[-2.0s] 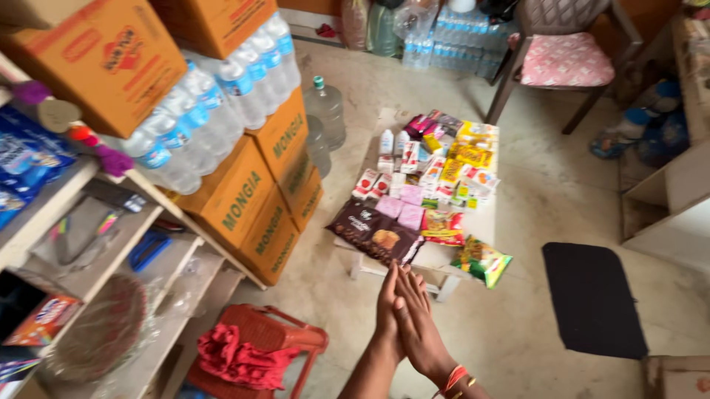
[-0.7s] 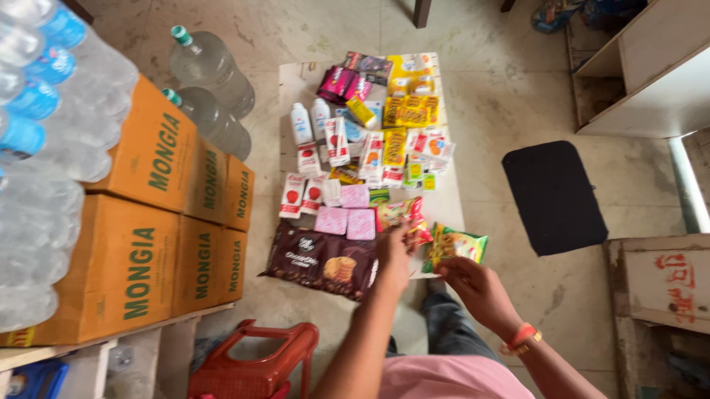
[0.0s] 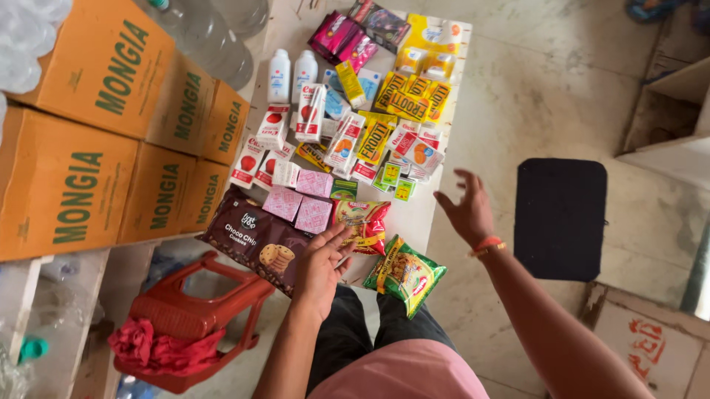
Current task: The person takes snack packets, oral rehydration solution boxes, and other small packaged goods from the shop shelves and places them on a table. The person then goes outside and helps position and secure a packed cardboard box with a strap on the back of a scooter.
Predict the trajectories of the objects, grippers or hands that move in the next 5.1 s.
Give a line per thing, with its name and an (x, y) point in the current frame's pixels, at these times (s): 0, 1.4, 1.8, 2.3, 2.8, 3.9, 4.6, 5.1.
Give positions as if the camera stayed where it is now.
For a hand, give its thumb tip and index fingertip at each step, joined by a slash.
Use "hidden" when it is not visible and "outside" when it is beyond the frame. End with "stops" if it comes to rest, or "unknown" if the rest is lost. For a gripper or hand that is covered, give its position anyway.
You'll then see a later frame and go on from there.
white and red ORSL orange drink carton: (418, 152) (433, 235) (396, 228) (359, 213) (405, 252) (91, 377) outside hidden
left hand: (337, 254)/(342, 227) (432, 246)/(423, 221) (387, 206)/(399, 196) (304, 196)/(356, 186) (364, 211)/(406, 209) outside/(69, 292) outside unknown
right hand: (436, 196)/(457, 172) (423, 181)/(410, 159) (398, 241)/(410, 184) (377, 285)/(364, 248) (384, 178)/(384, 148) (159, 385)/(126, 323) outside unknown

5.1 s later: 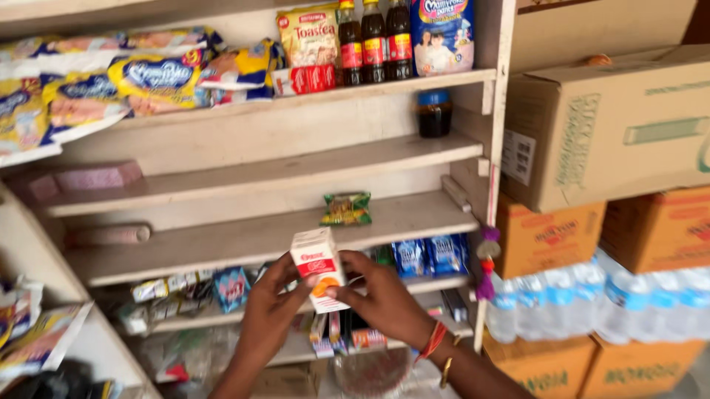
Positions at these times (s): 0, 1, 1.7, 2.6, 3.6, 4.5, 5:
white and red ORSL orange drink carton: (319, 270) (222, 169) (218, 155) (209, 151) (170, 151) (170, 151) hidden
left hand: (312, 280)/(306, 252) (202, 177)/(196, 168) (191, 176)/(193, 167) (225, 170)/(212, 174) (181, 173)/(169, 173) (211, 233)/(177, 195) (355, 387)/(354, 347)
right hand: (328, 291)/(329, 255) (234, 182)/(236, 160) (222, 180)/(241, 173) (233, 183)/(256, 185) (235, 168)/(249, 176) (225, 219)/(228, 187) outside

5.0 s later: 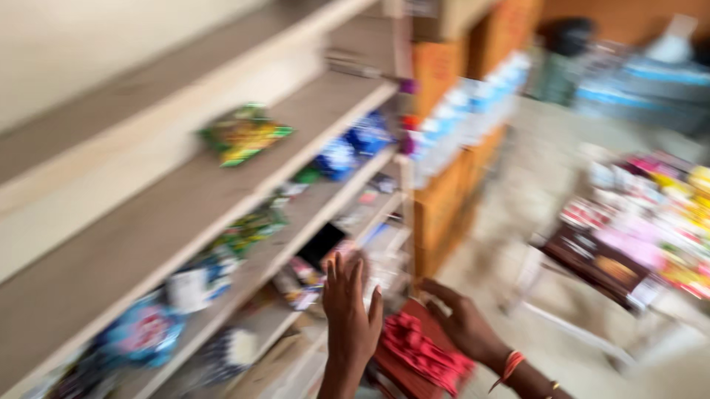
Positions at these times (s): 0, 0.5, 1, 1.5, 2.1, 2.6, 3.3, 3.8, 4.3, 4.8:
left hand: (379, 288)/(357, 257) (614, 336)/(592, 311) outside outside/(697, 308) outside outside outside outside outside outside
right hand: (427, 304)/(420, 281) (662, 345)/(638, 331) outside outside outside outside outside outside outside outside

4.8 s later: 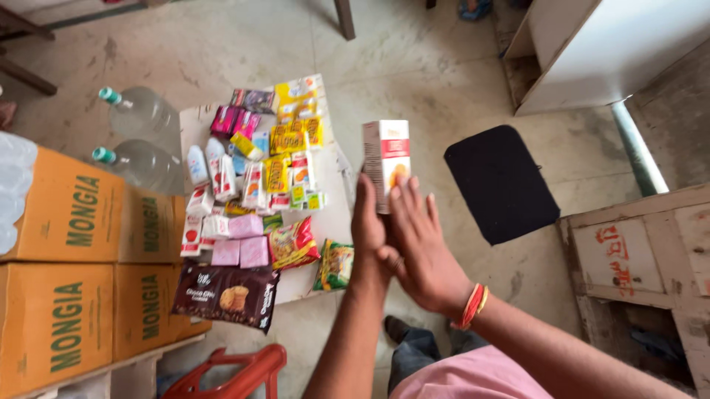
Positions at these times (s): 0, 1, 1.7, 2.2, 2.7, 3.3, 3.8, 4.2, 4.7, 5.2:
white and red ORSL orange drink carton: (387, 164) (452, 150) (200, 289) outside hidden hidden hidden hidden hidden hidden
left hand: (356, 180)/(381, 164) (411, 159)/(409, 142) (221, 328)/(222, 292) outside outside unknown
right hand: (380, 251)/(393, 192) (438, 129)/(452, 84) (209, 292)/(202, 236) outside outside unknown

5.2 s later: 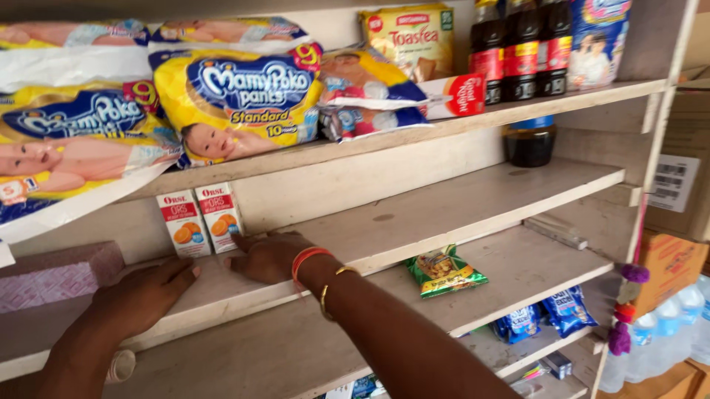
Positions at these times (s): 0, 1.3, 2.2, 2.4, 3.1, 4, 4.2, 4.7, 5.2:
left hand: (193, 272)/(189, 263) (207, 274)/(204, 257) (192, 267)/(185, 273) (192, 268)/(180, 284) (281, 345)/(236, 311) unknown
right hand: (225, 265)/(233, 233) (235, 250)/(244, 203) (245, 245)/(246, 235) (240, 255)/(247, 247) (288, 354)/(298, 309) unknown

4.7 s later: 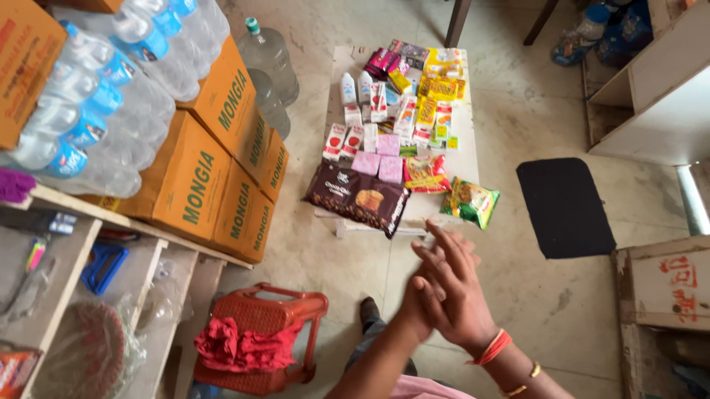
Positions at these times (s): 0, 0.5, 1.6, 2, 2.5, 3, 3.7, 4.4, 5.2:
white and red ORSL orange drink carton: (443, 121) (443, 121) (443, 121) (443, 121) (443, 121) (443, 121) (448, 119) (459, 125) (484, 131)
left hand: (445, 251)/(461, 228) (425, 193)/(468, 200) (474, 172)/(463, 157) (457, 156)/(449, 140) (450, 149)/(438, 133) (443, 159)/(446, 141) (447, 170)/(443, 158) (448, 167)/(443, 153) (476, 130)/(470, 135)
right hand: (420, 283)/(418, 246) (420, 210)/(439, 165) (491, 150)/(492, 134) (489, 148)/(489, 131) (484, 142)/(472, 120) (466, 135)/(440, 125) (467, 141)/(441, 135) (459, 143)/(464, 116) (502, 120)/(488, 120)

